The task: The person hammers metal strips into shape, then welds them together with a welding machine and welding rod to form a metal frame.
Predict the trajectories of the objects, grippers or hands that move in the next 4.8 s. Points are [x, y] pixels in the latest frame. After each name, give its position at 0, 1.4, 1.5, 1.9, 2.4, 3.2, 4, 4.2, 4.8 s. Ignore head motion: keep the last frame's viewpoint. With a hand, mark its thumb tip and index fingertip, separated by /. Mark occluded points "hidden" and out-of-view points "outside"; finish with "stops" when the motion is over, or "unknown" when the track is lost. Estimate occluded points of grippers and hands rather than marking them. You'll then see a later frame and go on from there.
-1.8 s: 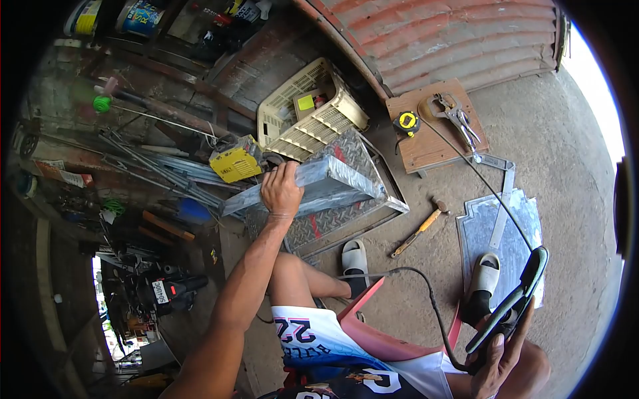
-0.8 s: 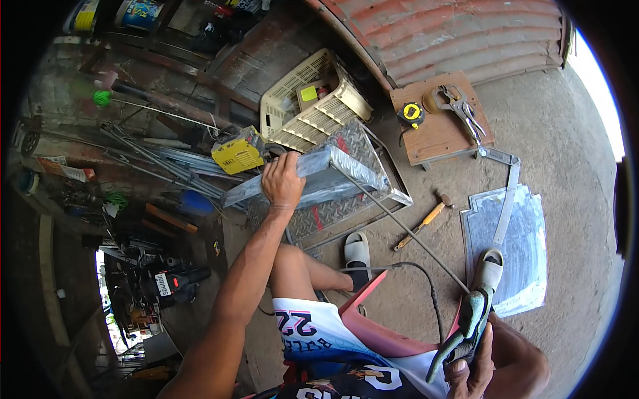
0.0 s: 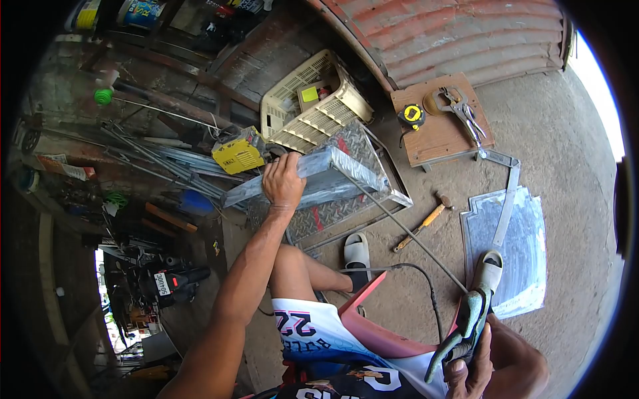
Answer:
green electrode holder with welding rod: [468, 328] [482, 314] [475, 334] [438, 352] [438, 349] [474, 344] [543, 290] [576, 277] [536, 261]
right hand: [457, 362]/[484, 321] [477, 347]/[500, 311] [458, 366]/[490, 324] [439, 374]/[457, 346] [441, 371]/[460, 344] [457, 372]/[483, 339] [534, 312]/[544, 294] [564, 277]/[575, 273] [531, 268]/[535, 257]

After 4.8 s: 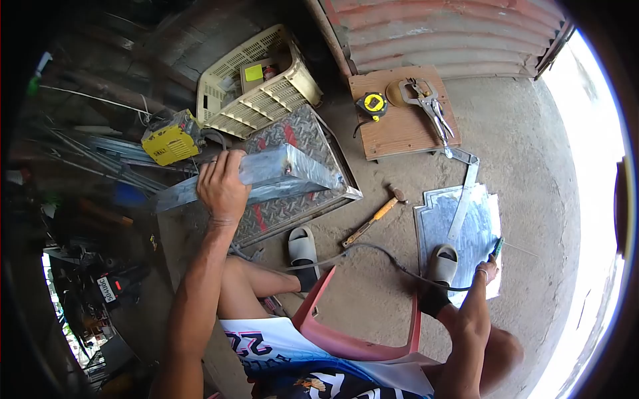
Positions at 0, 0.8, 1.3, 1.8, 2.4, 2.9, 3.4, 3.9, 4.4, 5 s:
folded sheet-metal tray: [260, 182] [258, 174] [245, 182] [221, 194] [218, 199] [220, 197] [225, 192] [231, 190] [258, 186] [264, 182]
wooden-handled ball-peen hammer: [377, 215] [379, 213] [401, 219] [304, 240] [249, 228] [234, 233] [304, 226] [302, 232] [515, 305] [541, 283]
left hand: [240, 178]/[240, 155] [248, 167]/[244, 156] [241, 172]/[239, 157] [237, 161]/[236, 156] [236, 158]/[235, 159] [237, 158]/[236, 158] [237, 158]/[238, 150] [243, 166]/[240, 153] stops
right hand: [487, 262]/[490, 252] [369, 214]/[384, 218] [403, 206]/[402, 211] [353, 229]/[367, 188] [326, 229]/[314, 178] [323, 223]/[312, 173] [348, 217]/[340, 167] [332, 224]/[327, 178] [472, 263]/[486, 212] [501, 249]/[510, 205]

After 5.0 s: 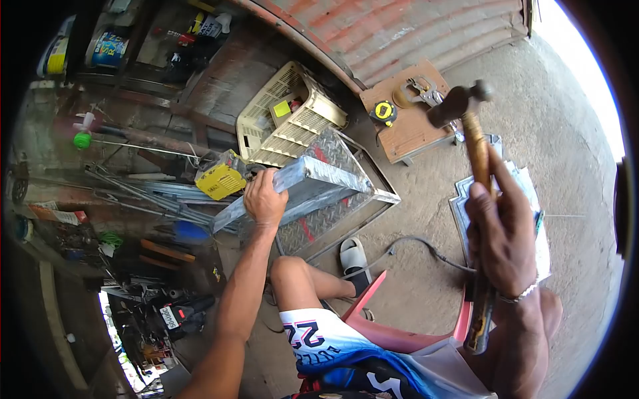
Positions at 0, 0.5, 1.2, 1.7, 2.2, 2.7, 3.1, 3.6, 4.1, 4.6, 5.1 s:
folded sheet-metal tray: [297, 194] [272, 202] [270, 206] [279, 200] [289, 189] [305, 206] [308, 217] [306, 220] [301, 223] [287, 228] [232, 210]
wooden-handled ball-peen hammer: [481, 190] [226, 207] [214, 234] [270, 283] outside [460, 341] [331, 274] [232, 216] [283, 283] [354, 308] [356, 319]
left hand: [280, 186]/[275, 171] [282, 186]/[272, 172] [275, 180]/[272, 174] [285, 184]/[273, 169] [258, 168]/[256, 158] [293, 156]/[286, 149] [315, 178]/[306, 173] [321, 177]/[312, 169] [335, 253]/[318, 235] [314, 248]/[308, 237] [226, 208]/[211, 174]
right hand: [474, 190]/[481, 151] [325, 198]/[313, 155] [328, 200]/[320, 162] [366, 199]/[368, 184] [472, 180]/[468, 153] [460, 150]/[454, 124] [452, 146]/[448, 129] [439, 156]/[440, 140] [431, 164]/[431, 149] [436, 159]/[432, 146] [433, 164]/[431, 156]

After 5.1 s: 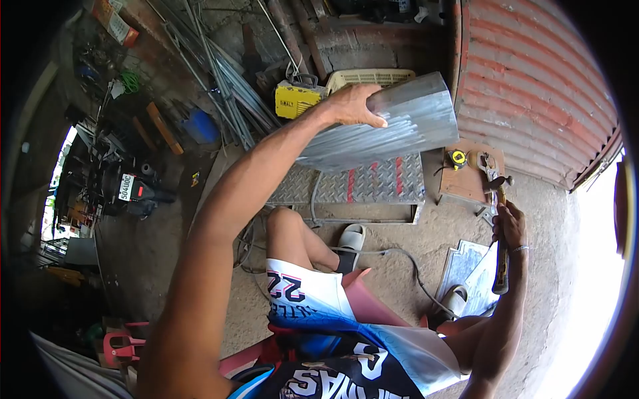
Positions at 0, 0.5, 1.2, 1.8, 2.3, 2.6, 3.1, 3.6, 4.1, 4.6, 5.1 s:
folded sheet-metal tray: [377, 130] [358, 154] [325, 152] [384, 159] [399, 155] [402, 153] [401, 155] [402, 158] [383, 145] [375, 141] [379, 142]
green electrode holder with welding rod: [498, 303] [498, 303] [498, 303] [498, 303] [498, 303] [498, 303] [498, 303] [490, 310] [509, 314] [546, 251] [575, 255]
wooden-handled ball-peen hammer: [501, 229] [504, 229] [501, 234] [446, 251] [439, 249] [439, 240] [434, 237] stops
left hand: [383, 125]/[380, 96] [355, 154]/[357, 129] [310, 161]/[310, 134] [374, 164]/[388, 143] [412, 133]/[395, 142] [413, 135]/[393, 142] [408, 125]/[384, 141] [410, 133]/[390, 144] [411, 123]/[388, 135] [408, 112]/[391, 123] [405, 115]/[390, 124]
right hand: [500, 203]/[497, 200] [500, 207]/[498, 203] [497, 214]/[494, 213] [445, 243]/[447, 240] [437, 249]/[447, 233] [435, 243]/[447, 228] [436, 240]/[438, 236] [475, 307]/[482, 320] [499, 314]/[492, 317] [538, 270]/[531, 262] [561, 276]/[553, 248]

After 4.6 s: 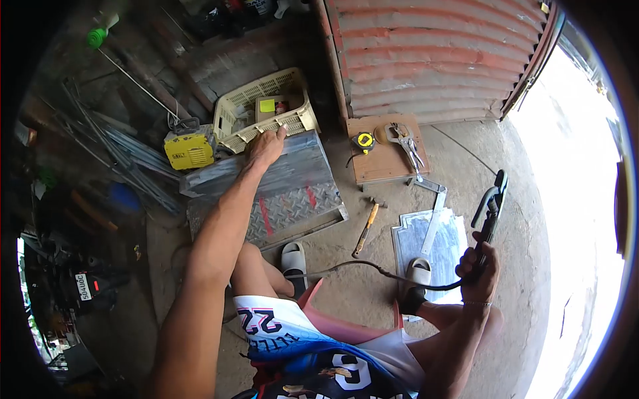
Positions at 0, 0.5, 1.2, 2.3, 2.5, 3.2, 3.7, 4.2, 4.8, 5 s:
green electrode holder with welding rod: [490, 219] [524, 245] [455, 256] [421, 259] [420, 260] [422, 261] [420, 257] stops
right hand: [487, 242]/[476, 234] [509, 277]/[494, 236] [444, 281]/[454, 258] [419, 288]/[431, 257] [418, 289]/[429, 258] [421, 290]/[439, 256] [421, 287]/[434, 254] stops

